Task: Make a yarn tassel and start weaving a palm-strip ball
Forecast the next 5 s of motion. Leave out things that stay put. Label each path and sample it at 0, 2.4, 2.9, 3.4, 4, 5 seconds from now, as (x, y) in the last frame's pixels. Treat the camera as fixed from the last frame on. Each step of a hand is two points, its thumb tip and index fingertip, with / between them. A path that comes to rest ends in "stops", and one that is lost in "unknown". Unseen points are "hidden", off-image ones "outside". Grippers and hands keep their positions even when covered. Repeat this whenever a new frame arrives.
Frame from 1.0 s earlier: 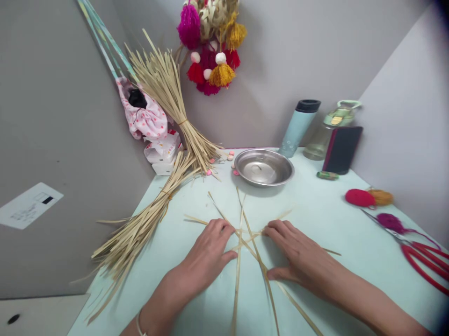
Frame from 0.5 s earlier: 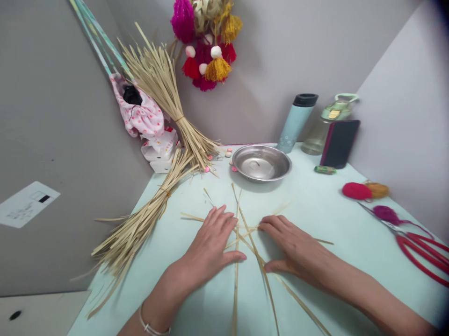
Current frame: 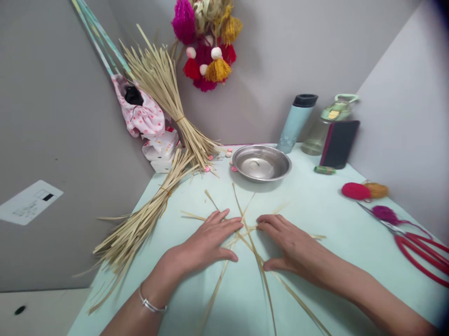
interwoven palm strips: (244, 236) (244, 238) (242, 228) (240, 229) stops
left hand: (241, 261)/(246, 225) (253, 272)/(253, 231) (242, 246)/(249, 225) (236, 249)/(244, 225) (234, 244)/(244, 223) (207, 229)/(212, 212)

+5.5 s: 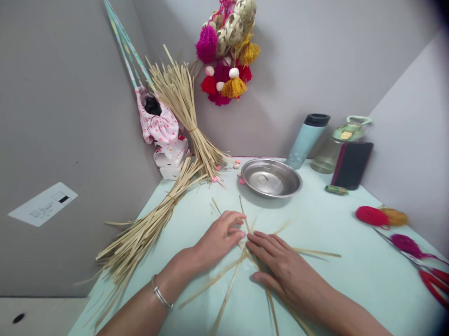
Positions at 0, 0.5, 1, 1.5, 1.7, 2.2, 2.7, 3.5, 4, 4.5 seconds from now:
left hand: (246, 232)/(249, 219) (250, 203)/(240, 195) (251, 207)/(247, 202) (251, 242)/(259, 212) (251, 252)/(259, 210) (249, 253)/(263, 217) (251, 254)/(266, 222) (250, 253)/(271, 239) (250, 252)/(269, 233) (250, 253)/(272, 234)
right hand: (254, 275)/(242, 244) (256, 272)/(244, 244) (257, 268)/(245, 244) (260, 260)/(244, 245) (260, 260)/(244, 247) (261, 261)/(245, 249) (302, 226)/(291, 215) (265, 216)/(268, 221) (260, 221)/(262, 220) (287, 306)/(297, 323)

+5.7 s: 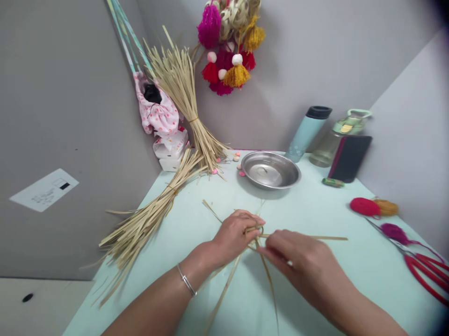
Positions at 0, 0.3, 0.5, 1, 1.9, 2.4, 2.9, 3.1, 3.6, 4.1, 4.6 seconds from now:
interwoven palm strips: (251, 237) (251, 235) (251, 233) (252, 230) (250, 229) (247, 222) (251, 223) (251, 225) (249, 225) (255, 226) (258, 224)
left hand: (260, 233)/(269, 229) (260, 233)/(268, 225) (258, 233)/(264, 223) (258, 226)/(263, 215) (253, 216)/(258, 212) (248, 209)/(250, 199) (254, 214)/(255, 200) (254, 211)/(255, 193) (253, 211)/(243, 181) (257, 218)/(254, 188) (254, 212)/(241, 178)
right hand: (261, 247)/(272, 259) (228, 296)/(228, 300) (231, 285)/(229, 291) (264, 228)/(260, 226) (278, 219)/(279, 225) (264, 215)/(243, 221) (257, 217)/(242, 220) (257, 219)/(241, 223) (273, 212)/(270, 210) (251, 214)/(252, 216) (258, 205)/(257, 206)

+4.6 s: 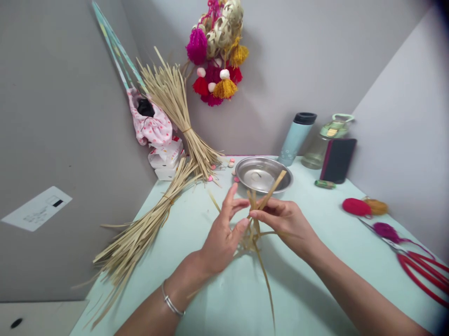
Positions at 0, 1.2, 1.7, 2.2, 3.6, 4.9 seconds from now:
interwoven palm strips: (251, 231) (249, 232) (233, 220) (226, 218) (229, 219) (237, 227)
left hand: (247, 219)/(233, 186) (262, 241)/(262, 231) (235, 205)/(239, 211) (229, 202)/(231, 204) (233, 207)/(237, 212) (247, 220)/(254, 236)
right hand: (250, 212)/(250, 213) (252, 209)/(256, 217) (256, 203)/(259, 211) (230, 234)/(227, 242) (255, 167)/(259, 171) (253, 213)/(251, 223)

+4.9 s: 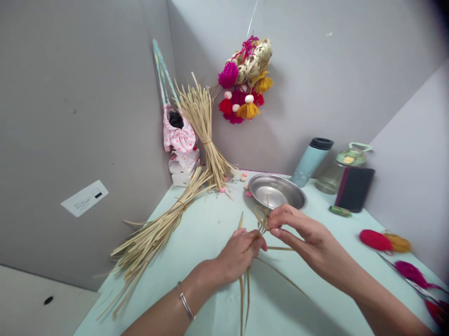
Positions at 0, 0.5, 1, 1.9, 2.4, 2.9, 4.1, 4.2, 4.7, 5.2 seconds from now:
interwoven palm strips: (254, 241) (256, 242) (257, 240) (259, 247) (261, 251) (265, 257) (268, 230) (257, 218) (278, 238) (277, 238)
left hand: (263, 236)/(268, 254) (262, 236)/(265, 253) (267, 238)/(270, 254) (267, 243)/(272, 258) (275, 245)/(273, 263) (273, 246)/(274, 231) (273, 239)/(272, 223) (260, 224)/(258, 210) (286, 252)/(287, 227) (274, 242)/(273, 222)
right hand: (274, 229)/(271, 239) (270, 240)/(265, 241) (270, 228)/(267, 220) (281, 220)/(280, 226) (264, 241)/(264, 245) (270, 227)/(271, 236) (298, 205)/(292, 208) (311, 210)/(308, 213) (284, 240)/(275, 232) (286, 242)/(280, 232)

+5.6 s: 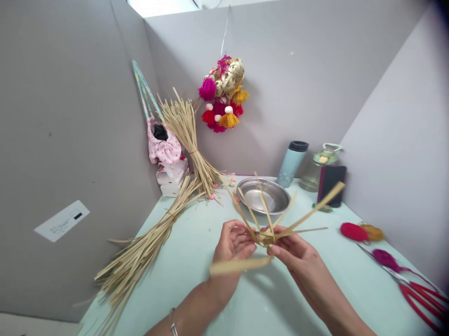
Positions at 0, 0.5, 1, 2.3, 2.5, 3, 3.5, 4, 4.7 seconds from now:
interwoven palm strips: (265, 238) (262, 240) (264, 242) (258, 248) (258, 249) (262, 247) (260, 249) stops
left hand: (259, 244)/(244, 228) (262, 254)/(256, 230) (262, 250)/(251, 234) (252, 240)/(250, 246) (251, 239)/(250, 242) (262, 256)/(262, 242) (256, 249)/(253, 247) (257, 250)/(248, 242) (263, 251)/(262, 246)
right hand: (270, 243)/(266, 231) (262, 250)/(262, 242) (265, 248)/(266, 243) (263, 255)/(260, 247) (263, 256)/(261, 248) (269, 242)/(268, 241) (266, 247)/(265, 249) (263, 251)/(264, 250) (259, 254)/(262, 254)

